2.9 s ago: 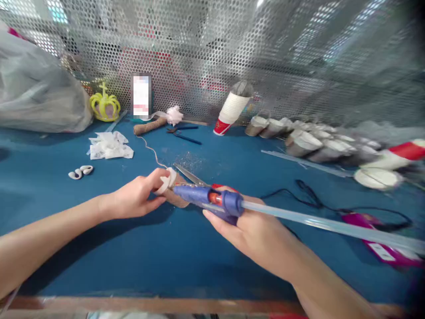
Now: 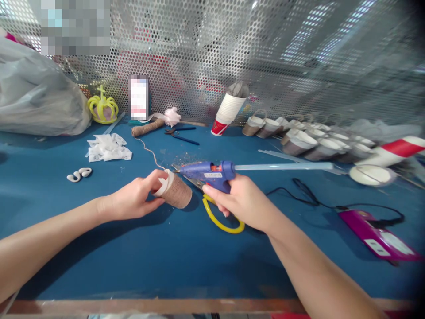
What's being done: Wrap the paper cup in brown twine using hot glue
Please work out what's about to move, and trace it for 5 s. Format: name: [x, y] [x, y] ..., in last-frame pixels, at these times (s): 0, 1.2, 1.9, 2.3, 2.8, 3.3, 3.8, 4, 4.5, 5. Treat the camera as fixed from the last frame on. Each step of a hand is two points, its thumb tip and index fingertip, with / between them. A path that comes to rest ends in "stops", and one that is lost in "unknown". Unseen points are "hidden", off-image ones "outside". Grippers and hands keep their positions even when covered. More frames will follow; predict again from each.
twine-wrapped paper cup: [175, 191] [175, 190] [175, 188] [175, 189] [178, 192] [181, 194] [182, 194] [182, 194] [178, 180] [173, 188]
blue hot glue gun: [210, 174] [218, 159] stops
left hand: [161, 199]/[169, 182] [162, 199]/[170, 183] [164, 196]/[169, 184] [165, 195]/[168, 187] [167, 198]/[169, 190] [166, 200]/[168, 193] [167, 202]/[169, 194] [167, 202]/[169, 195] [163, 195]/[164, 188] [165, 175]/[161, 186]
right hand: [203, 187]/[214, 196] [161, 159]/[162, 163] [180, 159]/[183, 162] [183, 160]/[185, 164] [184, 158]/[187, 164] [180, 162]/[184, 168] [177, 167]/[180, 171] [176, 168]/[179, 172] [178, 189]/[171, 170] [170, 206]/[169, 173]

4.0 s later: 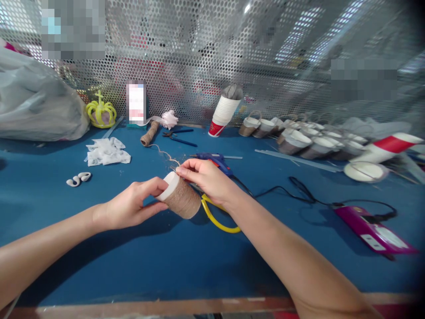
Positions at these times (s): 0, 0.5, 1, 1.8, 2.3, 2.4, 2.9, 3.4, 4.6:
twine-wrapped paper cup: [181, 196] [176, 182] [172, 190] [169, 189] [169, 187] [171, 188] [167, 192] stops
blue hot glue gun: [216, 161] [216, 161] [216, 161] [214, 159] [215, 154] [217, 160] [209, 188] [200, 199] [201, 200]
left hand: [166, 204]/[168, 197] [163, 197]/[163, 191] [164, 178]/[160, 189] [161, 184]/[153, 197] [162, 183]/[163, 181] [163, 183]/[163, 181] [161, 180]/[163, 180] stops
right hand: [174, 170]/[177, 174] [176, 191]/[169, 172] [169, 208]/[168, 176] [217, 166]/[219, 171] [216, 168]/[219, 168] [213, 173]/[218, 178] [201, 200]/[200, 203] [196, 206]/[199, 209] [196, 206]/[199, 212]

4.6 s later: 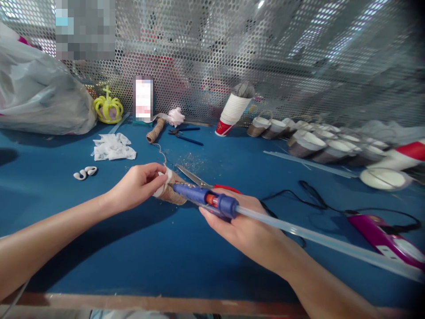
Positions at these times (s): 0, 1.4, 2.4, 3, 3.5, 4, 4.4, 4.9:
blue hot glue gun: [209, 199] [213, 196] [216, 184] [215, 192] [212, 198] [209, 203] [216, 188] [213, 180]
right hand: [203, 206]/[206, 212] [206, 203]/[209, 208] [210, 193]/[206, 196] [208, 201]/[210, 206] [205, 206]/[209, 211] [205, 208]/[208, 215] [210, 196]/[214, 208] [207, 189]/[205, 194]

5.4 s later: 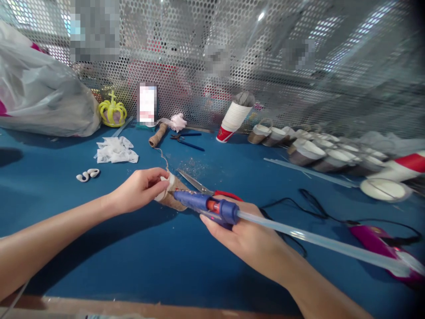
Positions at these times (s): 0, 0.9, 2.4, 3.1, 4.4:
twine-wrapped paper cup: [171, 192] [175, 194] [176, 195] [175, 194] [181, 201]
blue hot glue gun: [209, 206] [215, 189] [222, 164] stops
left hand: [169, 182]/[172, 184] [170, 184]/[172, 185] [170, 186]/[172, 187] [168, 181]/[156, 194] [170, 192]/[159, 206]
right hand: [204, 213]/[207, 218] [208, 199]/[208, 204] [165, 154]/[161, 172] [178, 160]/[179, 164] [173, 170]/[174, 174]

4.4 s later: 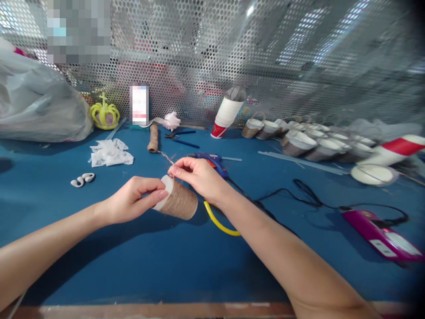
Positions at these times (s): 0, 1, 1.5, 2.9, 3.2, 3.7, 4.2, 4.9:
twine-wrapped paper cup: [177, 199] [175, 193] [174, 187] [164, 197] [164, 195] [163, 193] stops
blue hot glue gun: [212, 161] [212, 161] [212, 161] [212, 161] [212, 159] [223, 151] [208, 198] [195, 210]
left hand: [165, 191]/[156, 206] [163, 179]/[156, 193] [165, 179]/[160, 188] [163, 180]/[149, 195] [164, 181]/[147, 194] [162, 176]/[149, 190] [162, 172]/[153, 186] [163, 172]/[151, 185]
right hand: [168, 169]/[169, 173] [176, 159]/[172, 176] [172, 203]/[172, 173] [196, 166]/[199, 160] [214, 169]/[216, 169] [217, 165]/[217, 168] [200, 209]/[202, 213] [194, 214]/[199, 219]

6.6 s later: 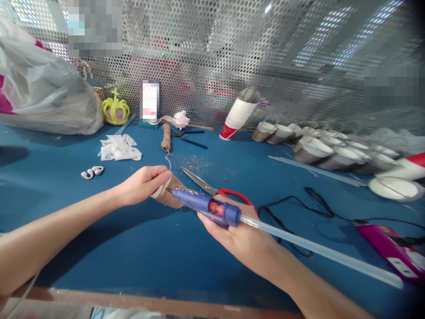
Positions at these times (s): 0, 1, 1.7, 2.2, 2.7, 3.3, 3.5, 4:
blue hot glue gun: [210, 207] [215, 195] [209, 207] [204, 214] [206, 214] [214, 197] [216, 192] [216, 189]
left hand: [172, 173]/[159, 186] [172, 174]/[167, 189] [173, 174]/[163, 187] [172, 173]/[162, 186] [172, 173]/[161, 186] [173, 175]/[170, 188] [171, 176]/[165, 189] [172, 176]/[161, 189]
right hand: [202, 211]/[206, 215] [205, 201]/[206, 206] [203, 209]/[208, 215] [202, 219]/[205, 222] [204, 218]/[205, 222] [205, 203]/[206, 207] [206, 200]/[203, 200] [206, 197]/[201, 198]

